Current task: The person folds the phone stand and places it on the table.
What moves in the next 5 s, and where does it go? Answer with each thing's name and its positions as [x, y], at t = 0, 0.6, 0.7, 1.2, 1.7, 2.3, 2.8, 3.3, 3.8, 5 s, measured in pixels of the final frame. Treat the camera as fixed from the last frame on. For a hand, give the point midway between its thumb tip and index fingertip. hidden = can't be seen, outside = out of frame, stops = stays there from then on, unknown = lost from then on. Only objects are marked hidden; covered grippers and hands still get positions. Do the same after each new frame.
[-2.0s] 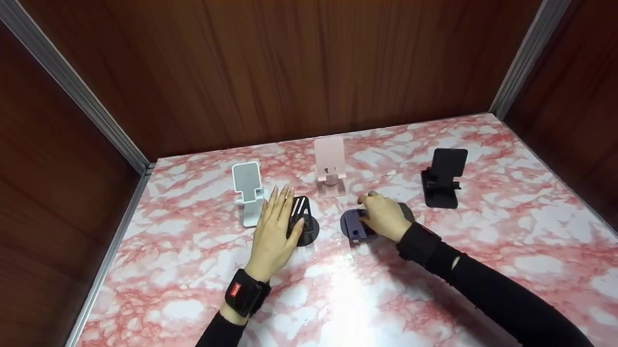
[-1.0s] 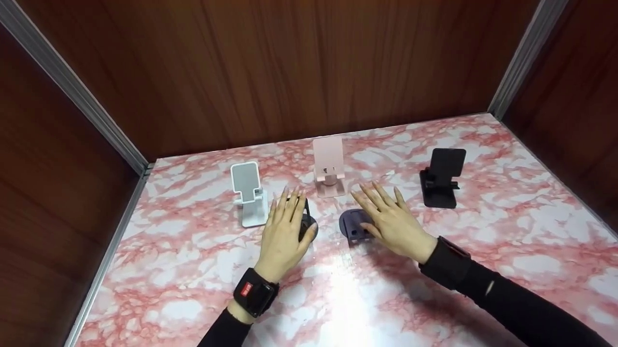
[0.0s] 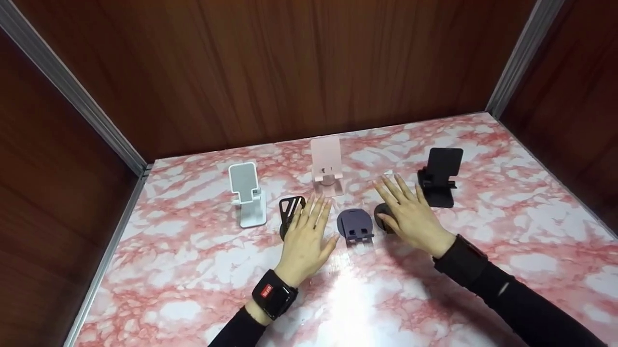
black rectangular folding phone stand: [440, 177] [440, 177] [440, 177] [440, 177] [440, 177] [439, 178] [434, 176] [424, 171] [404, 179] [370, 198]
left hand: [338, 215] [361, 220] [364, 222] [372, 227] stops
right hand: [382, 195] [403, 181] [408, 178] [443, 155] [462, 152] [452, 163] [448, 159] [438, 152] [416, 159] [380, 178]

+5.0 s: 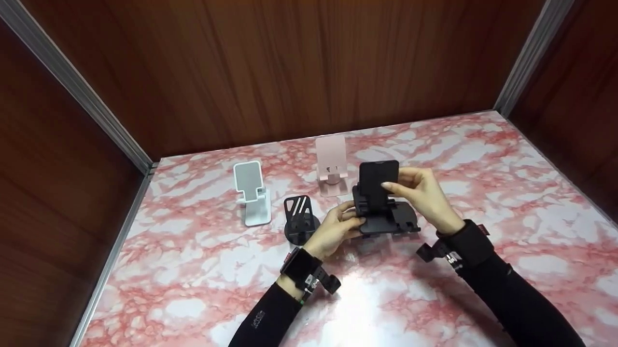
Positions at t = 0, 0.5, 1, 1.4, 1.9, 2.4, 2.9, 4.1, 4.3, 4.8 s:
black rectangular folding phone stand: [377, 198] [373, 197] [376, 199] [375, 200] [375, 201] [374, 201] [372, 203] [362, 195] [364, 193] [360, 191]
left hand: [369, 208] [370, 211] [370, 214] [370, 214] [370, 213] [369, 211] [366, 207] [360, 192] stops
right hand: [386, 177] [385, 171] [381, 179] [382, 179] [381, 175] [379, 174] [379, 175] [372, 190] [373, 188] [385, 177]

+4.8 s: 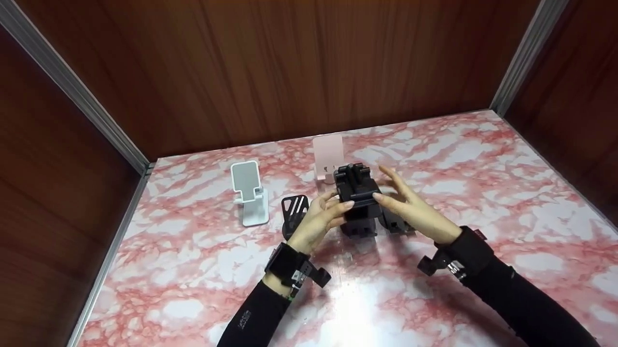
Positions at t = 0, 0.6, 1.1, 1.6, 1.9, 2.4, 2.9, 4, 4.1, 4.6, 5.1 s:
black rectangular folding phone stand: [357, 190] [358, 191] [358, 192] [358, 192] [361, 191] [368, 189] [382, 191] [431, 204] [434, 205] [438, 209] [440, 210]
left hand: [354, 193] [354, 196] [352, 199] [353, 200] [356, 198] [354, 197] [334, 200] [311, 207] stops
right hand: [382, 176] [379, 192] [378, 194] [378, 195] [380, 194] [388, 191] [402, 194] [450, 206] [453, 207] [455, 208] [456, 213]

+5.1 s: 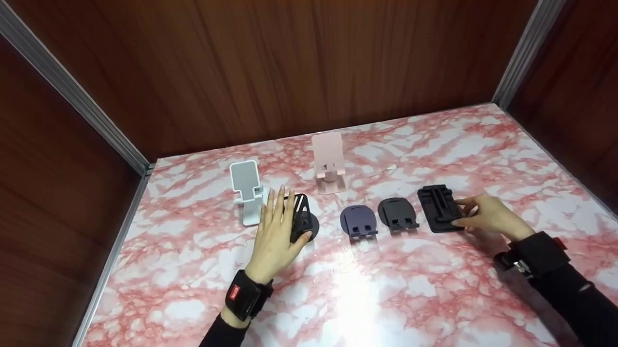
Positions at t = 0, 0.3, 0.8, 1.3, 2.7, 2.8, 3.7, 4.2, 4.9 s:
black slotted phone stand with round base: [303, 219] [303, 219] [303, 219] [303, 219] [316, 212] [321, 213] [341, 212] stops
left hand: [307, 209] [303, 209] [296, 205] [290, 199] [315, 205] [321, 205] [342, 206] stops
right hand: [458, 209] [460, 207] [443, 197] [421, 197] [386, 200] [380, 200] [360, 204] [362, 200] [364, 200]

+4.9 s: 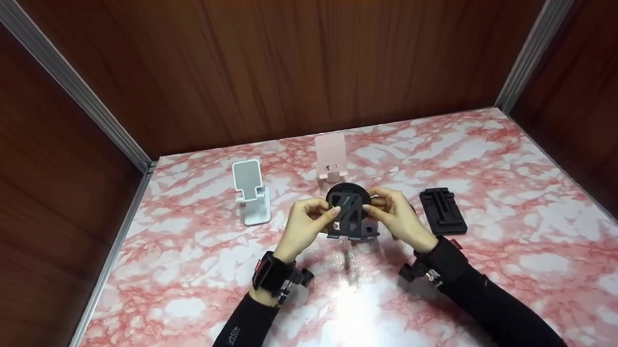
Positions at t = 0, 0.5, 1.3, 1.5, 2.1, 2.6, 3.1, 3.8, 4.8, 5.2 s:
black slotted phone stand with round base: [348, 209] [347, 212] [344, 209] [344, 209] [343, 208] [342, 210] [342, 211] [342, 213] [328, 211] [323, 215]
left hand: [342, 210] [341, 213] [340, 197] [341, 200] [340, 199] [339, 201] [340, 202] [341, 205] [327, 202] [321, 208]
right hand: [366, 202] [365, 201] [363, 200] [362, 200] [359, 200] [359, 202] [358, 202] [356, 204] [368, 194] [373, 189]

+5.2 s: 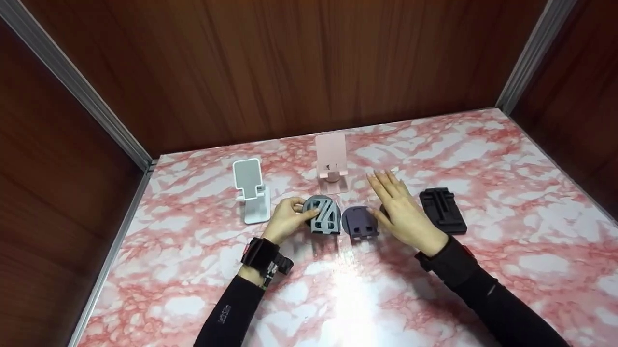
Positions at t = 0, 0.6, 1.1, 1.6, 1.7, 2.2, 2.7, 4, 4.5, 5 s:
black slotted phone stand with round base: [323, 214] [322, 221] [321, 223] stops
left hand: [321, 207] [322, 213] [318, 211] [311, 208] [311, 210] [311, 189] [325, 185] [323, 159] [325, 154] [325, 153]

